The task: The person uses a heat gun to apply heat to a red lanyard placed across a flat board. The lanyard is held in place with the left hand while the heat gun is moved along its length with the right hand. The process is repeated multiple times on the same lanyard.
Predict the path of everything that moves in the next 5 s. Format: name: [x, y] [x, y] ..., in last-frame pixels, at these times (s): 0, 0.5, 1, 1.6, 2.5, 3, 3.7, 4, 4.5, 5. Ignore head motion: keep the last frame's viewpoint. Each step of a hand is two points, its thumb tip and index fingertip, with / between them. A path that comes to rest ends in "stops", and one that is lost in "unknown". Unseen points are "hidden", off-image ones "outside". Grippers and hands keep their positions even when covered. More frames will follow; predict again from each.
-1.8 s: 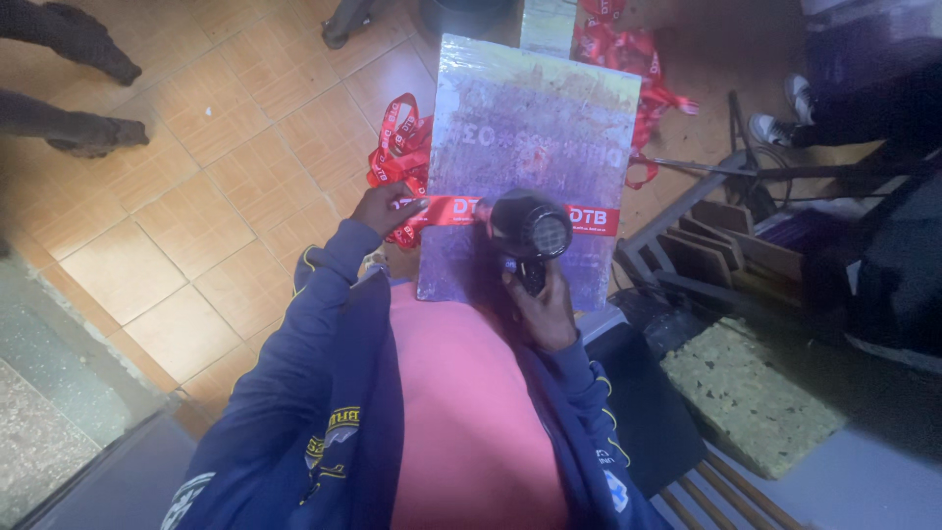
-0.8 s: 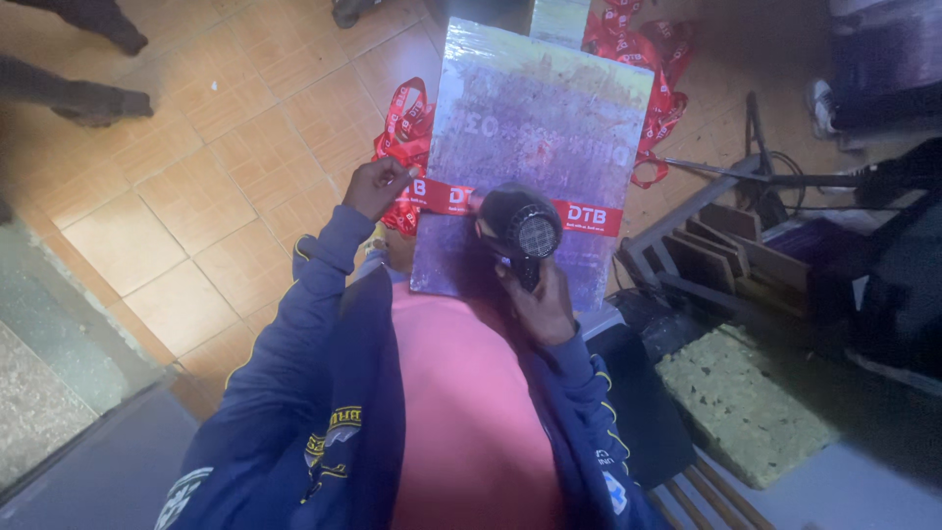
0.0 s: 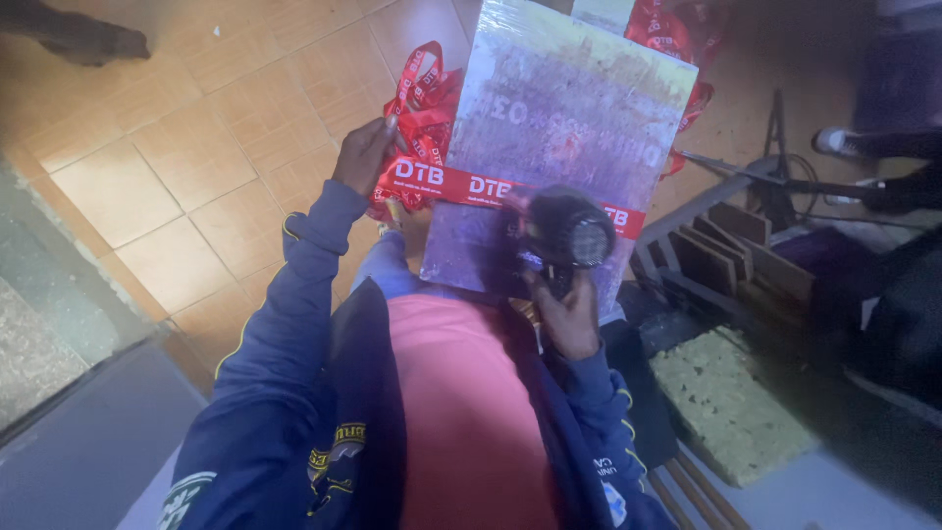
black heat gun (hair dryer): [567, 233] [519, 229] [531, 216] [621, 242] [593, 224] [586, 225] [538, 201] [537, 206] [552, 201] [580, 210]
red DTB lanyard ribbon: [492, 190] [464, 187] [461, 187] [510, 193] [507, 190] [505, 189] [473, 174] [479, 175] [487, 174] [506, 185]
left hand: [393, 117]/[404, 143] [369, 112]/[390, 131] [316, 116]/[355, 134] [330, 87]/[355, 120] [323, 71]/[350, 103] [439, 141]/[435, 153] [421, 106]/[429, 138] [414, 103]/[427, 127] [430, 132]/[422, 126] [474, 191]/[429, 120]
right hand: [528, 273]/[545, 249] [492, 278]/[509, 259] [503, 272]/[518, 237] [572, 278]/[594, 265] [556, 273]/[577, 249] [541, 281]/[564, 246] [510, 268]/[525, 230] [519, 264]/[535, 222] [525, 261]/[541, 232] [546, 261]/[563, 240]

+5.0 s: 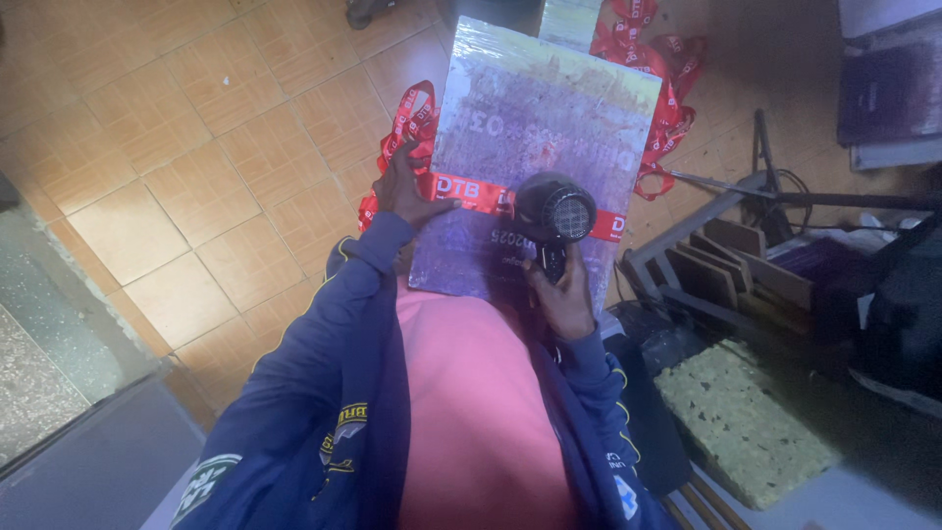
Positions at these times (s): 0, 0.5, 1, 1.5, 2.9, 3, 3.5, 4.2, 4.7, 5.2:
black heat gun (hair dryer): [555, 211] [512, 205] [502, 208] [493, 190] [583, 244] [590, 251] [583, 238] [600, 225] [604, 231] [563, 223]
red DTB lanyard ribbon: [489, 197] [459, 188] [451, 188] [439, 187] [511, 200] [514, 202] [510, 202] [516, 201] [515, 202] [501, 201]
left hand: [458, 204]/[413, 140] [435, 163]/[429, 153] [405, 146]/[410, 152] [401, 136]/[404, 140] [423, 171]/[420, 169] [425, 170]/[422, 168] [426, 171]/[424, 173] [435, 175]/[426, 171] [426, 171]/[415, 170] [429, 172]/[423, 168]
right hand: [525, 261]/[541, 241] [496, 264]/[506, 237] [487, 267]/[496, 237] [480, 246]/[490, 217] [557, 285]/[565, 276] [556, 291]/[559, 280] [558, 286]/[568, 274] [567, 265]/[585, 252] [571, 274]/[589, 253] [531, 274]/[548, 251]

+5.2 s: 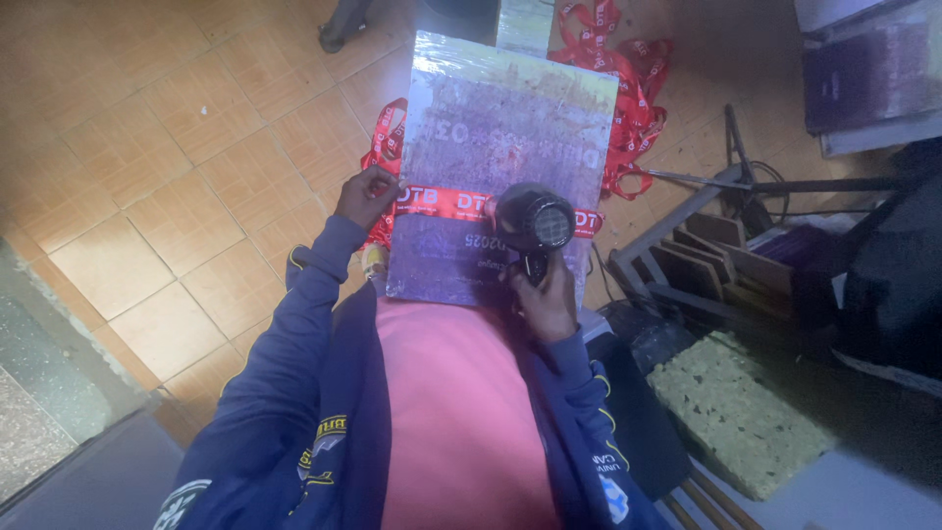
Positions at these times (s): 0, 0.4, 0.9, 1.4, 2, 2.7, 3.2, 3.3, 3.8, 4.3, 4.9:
black heat gun (hair dryer): [534, 221] [551, 223] [533, 223] [521, 227] [528, 228] [514, 217] [546, 217] [546, 219] [545, 217] [542, 218] [526, 216]
red DTB lanyard ribbon: [477, 206] [479, 205] [474, 208] [468, 206] [472, 203] [457, 202] [483, 202] [484, 201] [478, 201] [476, 207] [464, 206]
left hand: [403, 183]/[398, 179] [409, 190]/[398, 182] [411, 189]/[401, 181] [405, 174]/[401, 184] [396, 161]/[394, 161] [394, 167]/[393, 166] [407, 186]/[394, 186] [402, 179]/[390, 180] [392, 185]/[381, 174] [406, 184]/[372, 157] [426, 194]/[402, 170]
right hand: [507, 273]/[522, 250] [516, 278]/[529, 251] [506, 277]/[521, 249] [496, 286]/[504, 265] [504, 285]/[516, 259] [499, 262]/[510, 247] [515, 254]/[540, 230] [525, 256]/[541, 240] [515, 263]/[529, 251] [511, 266]/[525, 250] [508, 261]/[520, 248]

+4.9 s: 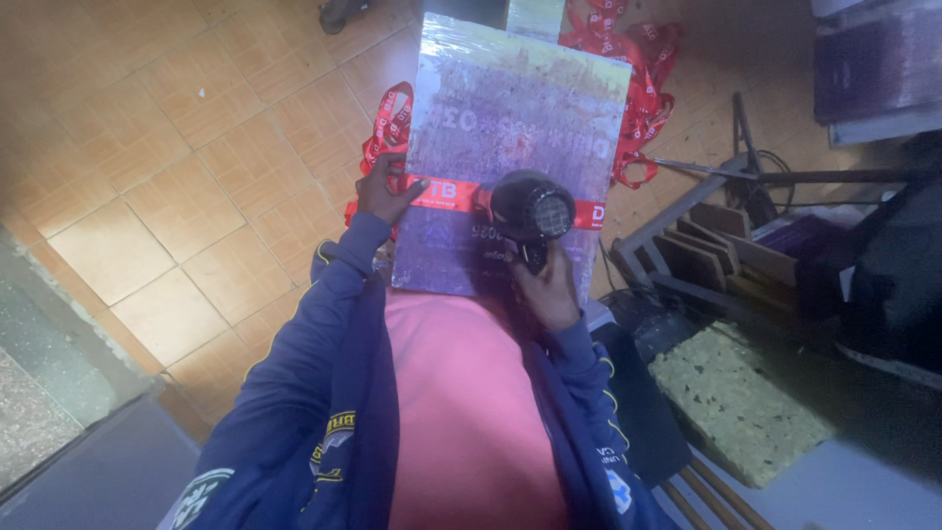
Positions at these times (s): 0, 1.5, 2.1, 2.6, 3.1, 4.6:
black heat gun (hair dryer): [531, 208] [547, 218] [566, 218] [556, 215] [550, 213] [535, 213]
red DTB lanyard ribbon: [467, 196] [488, 198] [489, 197] [486, 198] stops
left hand: [428, 183]/[404, 158] [403, 181]/[397, 170] [375, 173]/[364, 181] [410, 176]/[400, 169] [420, 173]/[400, 151] [417, 170]/[395, 151]
right hand: [512, 253]/[524, 240] [528, 261]/[544, 240] [538, 259]/[562, 238] [528, 258]/[547, 233] [521, 262]/[538, 243] [516, 254]/[533, 244]

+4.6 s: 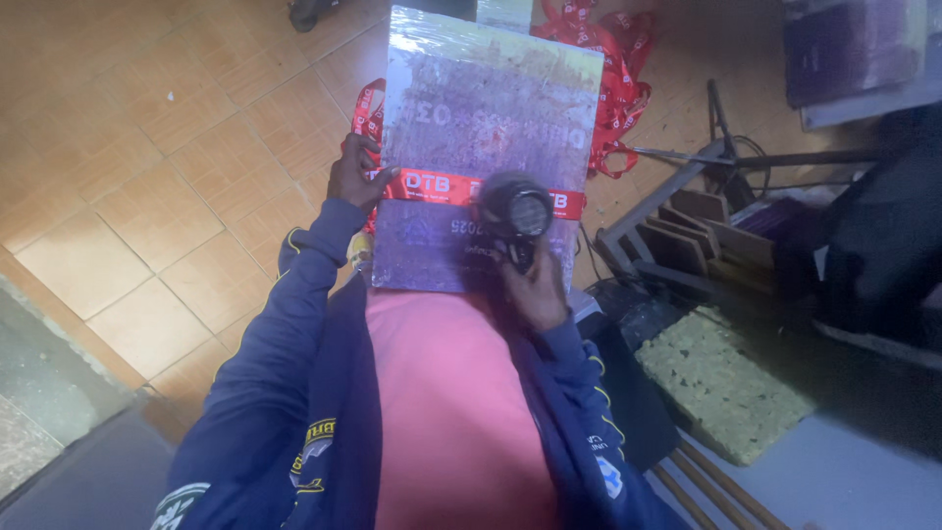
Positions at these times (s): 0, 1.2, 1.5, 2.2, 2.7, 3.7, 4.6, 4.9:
black heat gun (hair dryer): [515, 208] [549, 206] [556, 205] [534, 198] [531, 201] [530, 202] [550, 221] [564, 209]
left hand: [395, 169]/[372, 151] [372, 171]/[353, 170] [352, 158]/[335, 153] [423, 184]/[387, 161] [395, 180]/[366, 143] [430, 214]/[422, 171] [417, 204]/[390, 164] [418, 203]/[391, 165]
right hand: [498, 250]/[515, 240] [522, 247]/[546, 227] [527, 249]/[551, 228] [501, 246]/[526, 217] [498, 247]/[518, 227] [503, 243]/[526, 221] [527, 259]/[544, 245] [535, 247]/[554, 235]

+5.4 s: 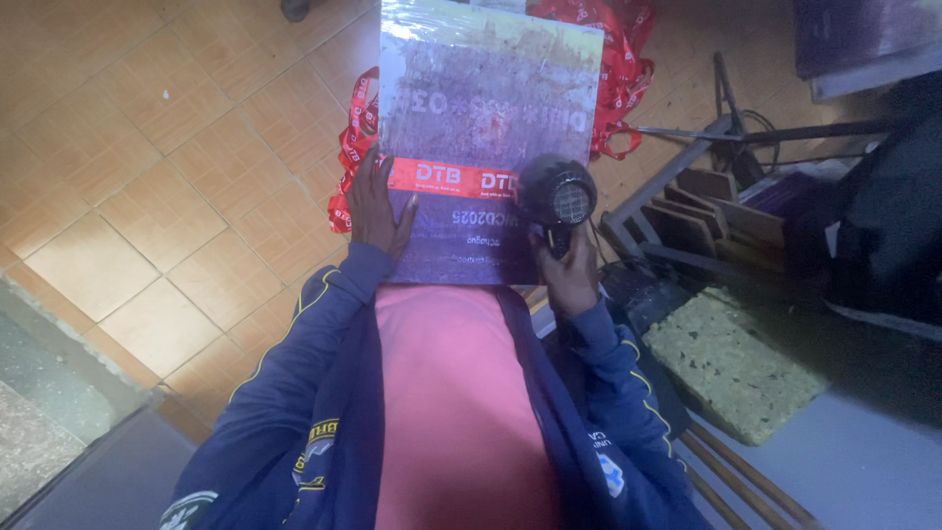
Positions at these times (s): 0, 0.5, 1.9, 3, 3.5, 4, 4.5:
black heat gun (hair dryer): [556, 193] [570, 199] [587, 196] [517, 188] [492, 195] [543, 202] [542, 187]
red DTB lanyard ribbon: [477, 181] [475, 180] [474, 178] [464, 177] [443, 175] [475, 179] [476, 177]
left hand: [416, 195]/[391, 157] [397, 175]/[368, 137] [349, 150]/[334, 156] [405, 165]/[377, 136] [406, 165]/[376, 135] [353, 151]/[359, 145] [382, 163]/[369, 158]
right hand: [533, 233]/[556, 208] [538, 239]/[552, 227] [549, 236]/[565, 220] [496, 231]/[518, 209] [476, 244]/[498, 212] [516, 242]/[537, 224] [514, 231]/[539, 204]

